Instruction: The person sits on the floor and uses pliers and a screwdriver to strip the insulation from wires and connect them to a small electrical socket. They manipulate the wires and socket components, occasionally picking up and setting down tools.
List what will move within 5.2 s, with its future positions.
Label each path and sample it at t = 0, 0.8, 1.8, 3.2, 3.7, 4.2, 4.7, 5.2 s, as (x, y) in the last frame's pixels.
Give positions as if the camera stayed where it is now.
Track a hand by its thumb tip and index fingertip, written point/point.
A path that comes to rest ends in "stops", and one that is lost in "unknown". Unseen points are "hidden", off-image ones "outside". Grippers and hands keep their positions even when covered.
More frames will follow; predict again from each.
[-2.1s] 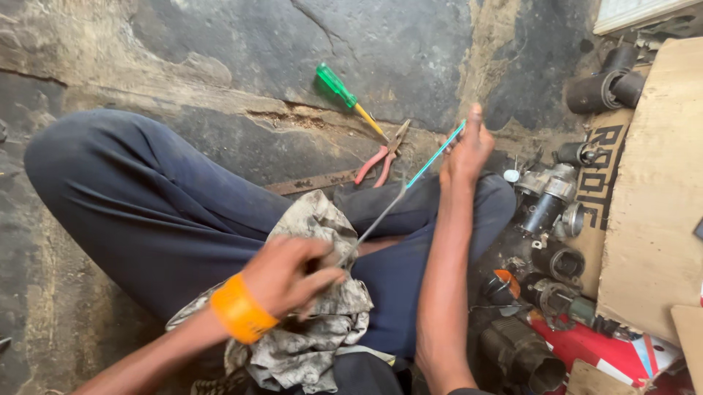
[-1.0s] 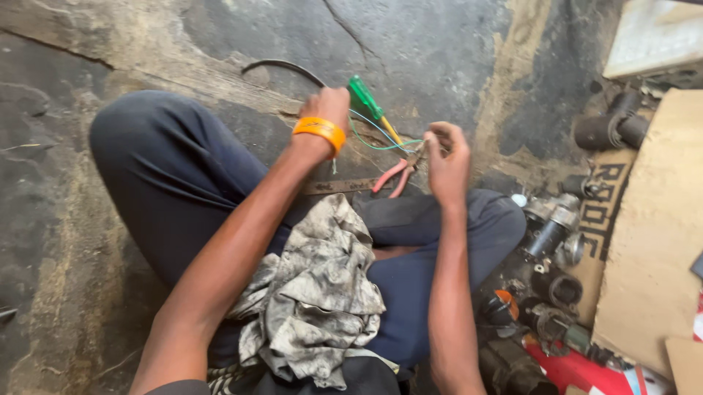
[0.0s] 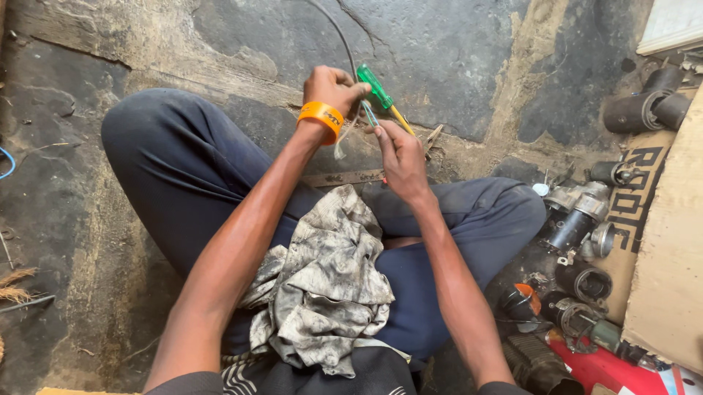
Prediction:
thin green wire: (369, 114) (336, 134) (401, 154) (356, 133) (372, 110) (339, 150) (381, 104) (288, 84)
thin blue wire: (372, 117) (332, 130) (399, 152) (368, 137) (381, 114) (336, 148) (374, 105) (281, 70)
black cable sheath: (343, 38) (275, 22) (274, 6) hidden hidden hidden hidden hidden
left hand: (367, 86)/(358, 94) (296, 27)/(299, 40) (290, 4)/(299, 22) outside (393, 125)/(370, 132) (357, 82)/(352, 93) (379, 107)/(374, 108) outside
right hand: (378, 130)/(367, 130) (362, 178)/(352, 168) (405, 180)/(403, 174) (350, 180)/(358, 174) (377, 146)/(373, 149) (347, 158)/(345, 157) (357, 150)/(351, 150) (346, 155)/(342, 149)

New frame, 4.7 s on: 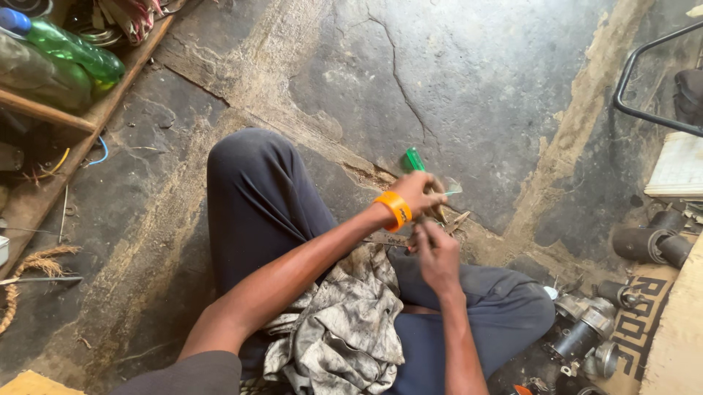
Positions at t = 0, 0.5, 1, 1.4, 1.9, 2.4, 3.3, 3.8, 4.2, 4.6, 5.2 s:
red-handled needle-nose pliers: (449, 227) (449, 227) (449, 227) (449, 227) (449, 227) (449, 227) (449, 227) (437, 232) (432, 231) (447, 210) (433, 205)
thin green wire: (448, 194) (385, 162) (391, 166) (391, 169) (388, 175) (377, 195) (336, 218) (394, 193) (388, 210) (365, 214) (368, 222)
thin blue wire: (442, 193) (381, 150) (384, 158) (378, 169) (380, 156) (370, 163) (331, 123) stops
left hand: (445, 196)/(438, 195) (364, 81)/(367, 74) (377, 91)/(383, 87) (385, 98)/(390, 95) (392, 106)/(396, 104) (383, 112)/(381, 95) (373, 137)/(373, 130) (402, 156)/(399, 152) (412, 170)/(412, 169) (420, 176)/(419, 173) (431, 185)/(432, 185)
right hand: (420, 226)/(413, 224) (410, 228)/(407, 222) (398, 233)/(397, 226) (396, 233)/(395, 225) (392, 238)/(390, 230) (388, 244)/(388, 235) (447, 230)/(451, 220) (409, 236)/(421, 255) (422, 239)/(425, 254) (434, 235)/(426, 217) (427, 230)/(423, 201)

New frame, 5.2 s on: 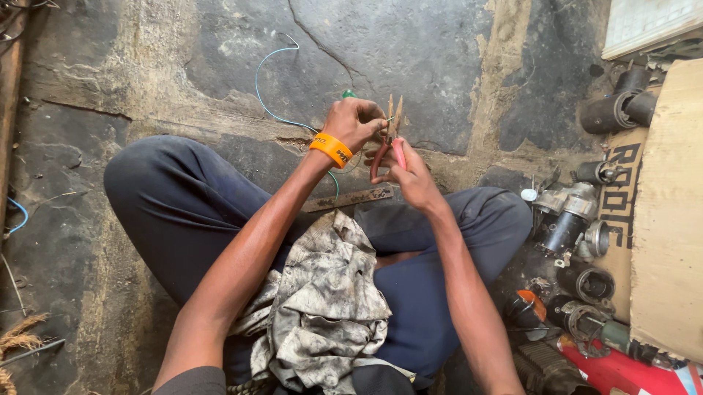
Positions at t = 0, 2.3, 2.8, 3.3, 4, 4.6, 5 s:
red-handled needle-nose pliers: (392, 139) hidden (348, 177) (363, 168) (363, 166) (363, 166) (365, 161)
thin green wire: (334, 179) hidden hidden hidden (337, 203) (343, 197) (345, 205)

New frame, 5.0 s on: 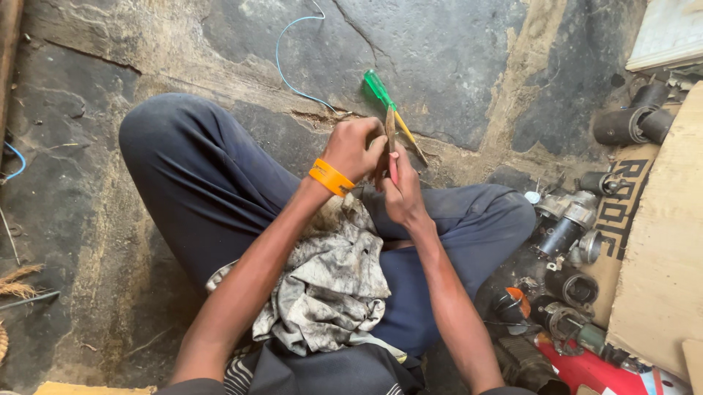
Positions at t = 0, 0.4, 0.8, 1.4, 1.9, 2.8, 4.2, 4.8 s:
thin green wire: (357, 189) (348, 191) (338, 192) hidden hidden (357, 190) hidden (376, 148)
left hand: (383, 138)/(375, 138) (383, 139)/(377, 136) (382, 139)/(377, 143) (385, 144)/(379, 137) (384, 139)/(380, 143) (385, 142)/(381, 146) (388, 163)/(384, 149) (391, 164)/(386, 155)
right hand: (389, 174)/(385, 140) (390, 178)/(386, 139) (390, 178)/(392, 135) (391, 178)/(393, 136) (393, 176)/(392, 135) (397, 174)/(390, 144) (398, 191)/(388, 167) (401, 192)/(390, 172)

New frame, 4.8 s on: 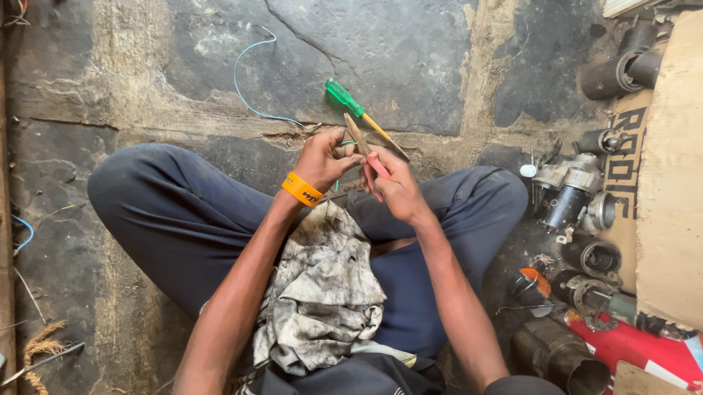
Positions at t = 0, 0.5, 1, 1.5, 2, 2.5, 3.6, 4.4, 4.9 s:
red-handled needle-nose pliers: (367, 151) (404, 137) (374, 150) (391, 141) (452, 132) (360, 150) (363, 151) (365, 151) (356, 155)
thin green wire: (345, 146) (350, 158) (347, 159) (361, 173) (404, 154) (337, 195) (343, 164) (335, 170) (344, 181)
left hand: (363, 159)/(357, 150) (353, 141)/(335, 142) (360, 146)/(333, 146) (357, 135)/(335, 142) (252, 95)/(255, 110) (356, 142)/(350, 134) (340, 130)/(348, 131) (340, 138)/(336, 137) (345, 144)/(339, 143)
right hand: (378, 183)/(362, 166) (399, 174)/(391, 135) (368, 167)/(364, 157) (376, 149)/(376, 143) (439, 129)/(437, 124) (352, 161)/(350, 166) (364, 166)/(359, 144) (363, 163)/(358, 149) (359, 169)/(355, 139)

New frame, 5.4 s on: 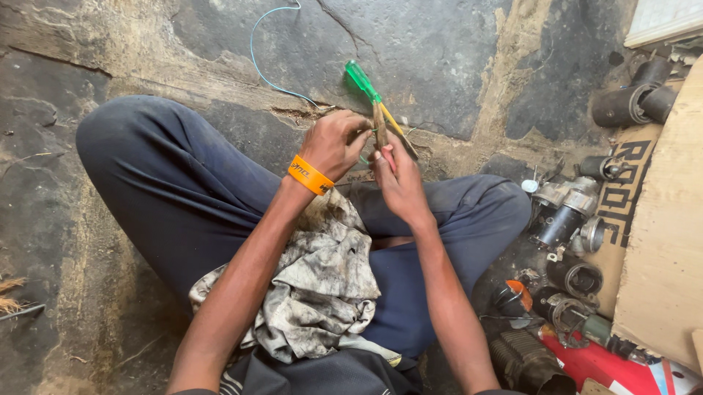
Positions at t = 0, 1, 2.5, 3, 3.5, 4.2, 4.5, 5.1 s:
red-handled needle-nose pliers: (382, 140) (383, 146) (370, 158) (368, 159) (367, 159) (374, 152) stops
thin green wire: (366, 129) (366, 148) (352, 151) (350, 156) (352, 153) (354, 172) (349, 170) (362, 159)
left hand: (367, 134)/(365, 126) (371, 139)/(368, 132) (348, 98)/(369, 123) (345, 98)/(377, 137) (338, 94)/(380, 141) (367, 143)/(380, 129) stops
right hand: (379, 157)/(376, 132) (363, 165)/(364, 151) (355, 172)/(356, 168) (352, 175)/(352, 168) (350, 177)/(346, 165) (362, 166)/(358, 167) (360, 165)/(359, 167) (363, 169)/(356, 157)

